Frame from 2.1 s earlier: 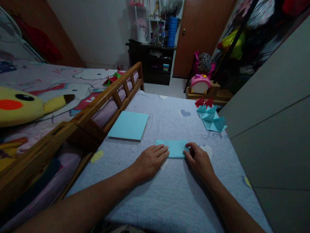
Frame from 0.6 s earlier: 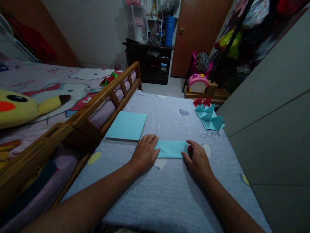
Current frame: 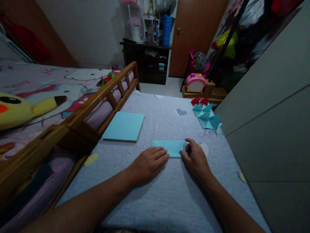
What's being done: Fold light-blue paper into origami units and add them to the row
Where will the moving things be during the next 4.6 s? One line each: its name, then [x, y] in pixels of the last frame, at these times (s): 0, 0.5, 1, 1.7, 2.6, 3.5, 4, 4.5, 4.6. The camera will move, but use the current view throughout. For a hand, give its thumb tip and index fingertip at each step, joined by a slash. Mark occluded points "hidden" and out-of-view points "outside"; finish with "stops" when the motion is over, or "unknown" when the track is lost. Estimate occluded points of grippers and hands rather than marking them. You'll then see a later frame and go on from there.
left hand: [165, 164]/[171, 157] [164, 165]/[170, 157] [164, 166]/[170, 157] [163, 166]/[168, 156] [163, 166]/[167, 155] [163, 175]/[168, 156] [162, 176]/[168, 157] [153, 173]/[157, 159] [153, 172]/[155, 159]
right hand: [183, 150]/[184, 141] [182, 151]/[179, 147] [182, 150]/[180, 146] [175, 159]/[171, 151] [175, 158]/[170, 150] [171, 163]/[168, 151] [174, 156]/[171, 151] [169, 153]/[173, 150] [165, 153]/[172, 149]

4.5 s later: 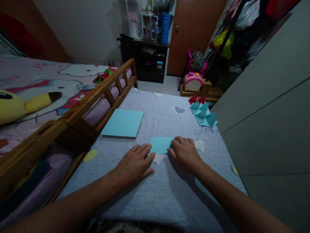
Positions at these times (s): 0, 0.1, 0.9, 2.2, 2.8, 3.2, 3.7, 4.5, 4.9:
light-blue origami paper sheet: [165, 145] [164, 145] [167, 145] [164, 145] [166, 145] [166, 143] [168, 145] [170, 147] [168, 151]
left hand: [152, 168]/[155, 155] [152, 167]/[154, 155] [149, 166]/[151, 158] [158, 153]/[162, 133] [160, 149]/[164, 132] [158, 146]/[160, 149] [152, 151]/[161, 149] [159, 150]/[160, 150] [156, 152]/[159, 155]
right hand: [167, 149]/[171, 147] [163, 149]/[171, 145] [181, 149]/[181, 134] [169, 149]/[166, 137] [171, 137]/[169, 139] [177, 151]/[169, 149] [182, 157]/[173, 152] [181, 157]/[175, 149] [184, 165]/[169, 155]

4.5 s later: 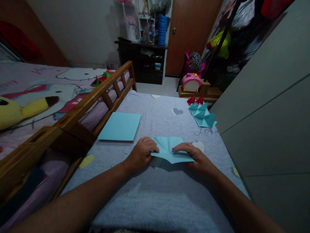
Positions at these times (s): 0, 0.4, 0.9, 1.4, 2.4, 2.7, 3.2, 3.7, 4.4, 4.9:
left hand: [157, 153]/[159, 153] [154, 155]/[158, 159] [158, 151]/[157, 151] [157, 149]/[159, 145] [166, 169]/[170, 151] stops
right hand: [180, 160]/[174, 152] [184, 168]/[167, 158] [180, 148]/[179, 153] [179, 148]/[181, 135] [179, 146]/[183, 134] [181, 145]/[184, 135] stops

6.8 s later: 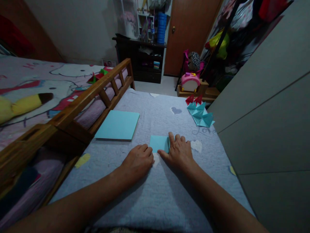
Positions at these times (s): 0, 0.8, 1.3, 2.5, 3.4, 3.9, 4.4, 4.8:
left hand: [153, 158]/[150, 160] [150, 157]/[149, 162] [153, 152]/[150, 153] [153, 149]/[156, 148] [154, 148]/[156, 150] [150, 150]/[155, 152] [145, 149]/[154, 148] [146, 153]/[155, 148]
right hand: [160, 150]/[170, 133] [183, 151]/[183, 134] [187, 149]/[188, 135] [183, 150]/[182, 134] [183, 149]/[179, 147] [185, 149]/[179, 147] [179, 162]/[171, 156] [173, 167]/[169, 154]

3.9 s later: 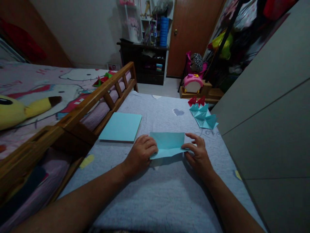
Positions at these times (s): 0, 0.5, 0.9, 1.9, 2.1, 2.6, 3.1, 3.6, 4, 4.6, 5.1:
left hand: [152, 152]/[157, 154] [148, 151]/[156, 150] [148, 154]/[158, 150] [154, 152]/[156, 153] [151, 152]/[156, 151] [158, 169]/[160, 162] [160, 167]/[158, 164] [160, 166]/[158, 164] [161, 170]/[159, 163] [159, 163]/[159, 162] [159, 162]/[160, 160]
right hand: [187, 152]/[181, 149] [181, 164]/[173, 158] [175, 170]/[171, 157] [180, 165]/[172, 156] [179, 167]/[171, 159] [176, 168]/[172, 164] [175, 160]/[176, 162] [176, 161]/[175, 161] [178, 163]/[173, 162] [184, 152]/[181, 142] [186, 153]/[180, 143]

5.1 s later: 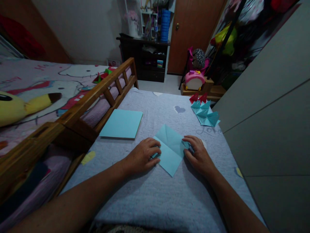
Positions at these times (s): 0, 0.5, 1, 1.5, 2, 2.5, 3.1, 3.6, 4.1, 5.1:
light-blue origami paper sheet: [169, 148] [168, 148] [167, 148] [167, 148] [167, 148] [165, 147] [164, 145] [164, 145] [167, 146] [167, 145]
left hand: [160, 159]/[161, 157] [156, 153]/[159, 151] [154, 148]/[157, 146] [154, 148]/[158, 147] [157, 166]/[165, 152] [154, 150]/[156, 153] [151, 152]/[152, 154] [150, 152]/[153, 153] [152, 148]/[154, 152] [151, 150]/[155, 150]
right hand: [187, 150]/[181, 141] [185, 158]/[175, 151] [184, 163]/[174, 144] [179, 164]/[172, 148] [177, 165]/[171, 151] [175, 163]/[169, 152] [174, 161]/[170, 156] [174, 161]/[172, 158] [181, 160]/[175, 156] [174, 163]/[173, 157]

